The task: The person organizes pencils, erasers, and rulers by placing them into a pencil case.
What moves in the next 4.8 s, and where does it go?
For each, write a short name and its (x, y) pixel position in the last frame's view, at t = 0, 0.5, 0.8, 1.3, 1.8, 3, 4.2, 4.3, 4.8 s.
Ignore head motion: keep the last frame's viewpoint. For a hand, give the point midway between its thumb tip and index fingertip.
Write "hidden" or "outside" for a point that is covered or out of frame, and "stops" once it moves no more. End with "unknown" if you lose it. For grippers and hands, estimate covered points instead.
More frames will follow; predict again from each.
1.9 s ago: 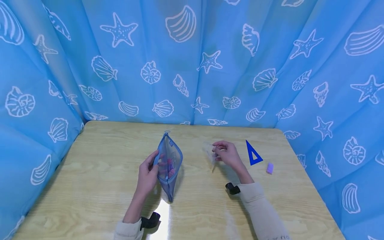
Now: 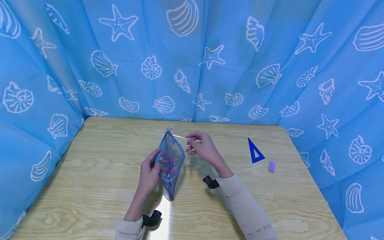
right hand: (191, 138) (184, 137) (183, 137) (177, 143) (180, 145) (224, 148) (255, 149) stops

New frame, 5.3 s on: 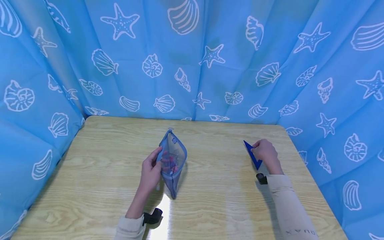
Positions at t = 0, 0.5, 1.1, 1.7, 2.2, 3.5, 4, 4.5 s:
blue triangle ruler: (253, 155) (242, 152) (227, 151) (211, 145) (192, 141) (178, 158) (175, 165) (175, 165)
right hand: (253, 148) (244, 145) (230, 143) (214, 137) (197, 134) (181, 146) (178, 149) (184, 149)

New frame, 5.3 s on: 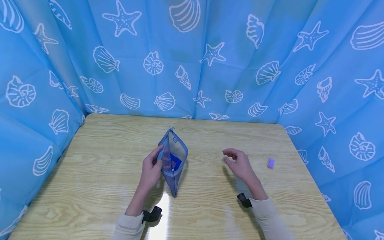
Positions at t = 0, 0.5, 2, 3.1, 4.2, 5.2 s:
purple eraser: (271, 163) hidden (264, 162) (259, 158) (238, 151) (204, 145)
right hand: (225, 153) (259, 156) (263, 162) (257, 156) (237, 150) (203, 146)

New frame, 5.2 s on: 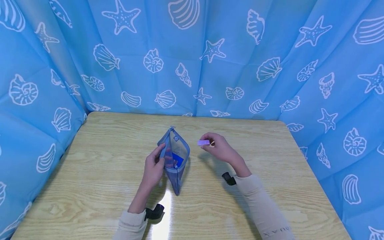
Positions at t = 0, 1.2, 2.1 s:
purple eraser: (204, 142) (180, 142) hidden
right hand: (204, 143) (181, 144) (177, 145)

